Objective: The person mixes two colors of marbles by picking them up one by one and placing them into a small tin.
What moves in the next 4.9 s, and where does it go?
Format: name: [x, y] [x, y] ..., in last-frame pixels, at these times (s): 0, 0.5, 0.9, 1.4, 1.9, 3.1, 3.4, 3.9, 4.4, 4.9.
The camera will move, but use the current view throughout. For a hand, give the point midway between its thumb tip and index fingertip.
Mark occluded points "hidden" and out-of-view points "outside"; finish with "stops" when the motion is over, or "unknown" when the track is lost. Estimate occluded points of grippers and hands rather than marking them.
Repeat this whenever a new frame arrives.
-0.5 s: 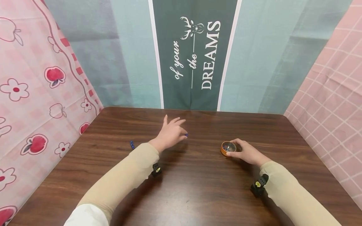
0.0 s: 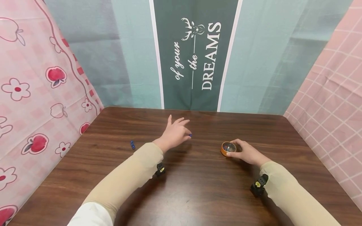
small blue marble: [191, 136] [197, 135] [203, 137] [215, 141] [223, 147] [227, 150] hidden hidden hidden hidden
left hand: [194, 138] [200, 138] [207, 140] [219, 144] [227, 149] [232, 151] [224, 150] [208, 149] [191, 146] [177, 142]

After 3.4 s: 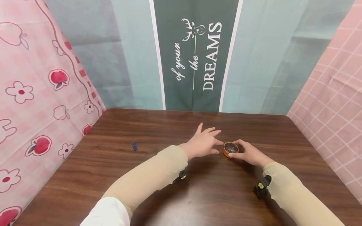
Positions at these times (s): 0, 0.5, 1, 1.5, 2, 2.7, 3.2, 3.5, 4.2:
left hand: [225, 150] [209, 150] [192, 147] [178, 143] [169, 144] [156, 142] [144, 144] [138, 146] [137, 150]

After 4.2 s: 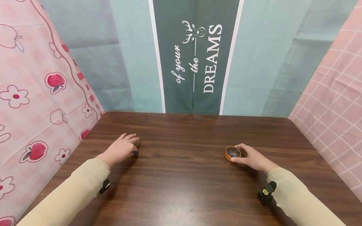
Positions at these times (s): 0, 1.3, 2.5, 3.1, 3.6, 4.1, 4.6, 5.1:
small blue marble: [135, 154] [146, 153] [159, 143] [165, 141] [169, 140] [173, 140] [178, 140] [183, 140]
left hand: [136, 155] [146, 156] [161, 146] [167, 144] [171, 143] [175, 143] [181, 143] [185, 144]

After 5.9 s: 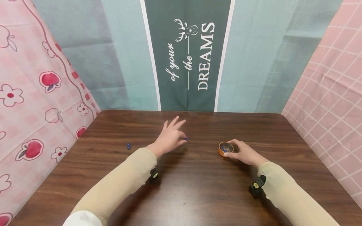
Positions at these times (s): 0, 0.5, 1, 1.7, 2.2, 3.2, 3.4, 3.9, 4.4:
small blue marble: [186, 139] [191, 139] [194, 139] [198, 139] [198, 142] [207, 144] [209, 145] [213, 145] [218, 148]

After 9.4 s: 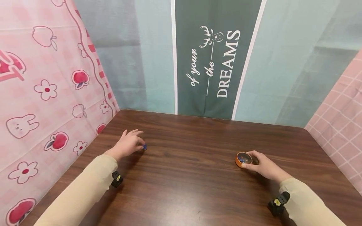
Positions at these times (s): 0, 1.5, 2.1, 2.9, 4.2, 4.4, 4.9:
small blue marble: [145, 148] [146, 149] [146, 150] [150, 146] [158, 140] [159, 141] [164, 140]
left hand: [145, 149] [146, 151] [148, 151] [152, 148] [159, 143] [161, 143] [166, 142]

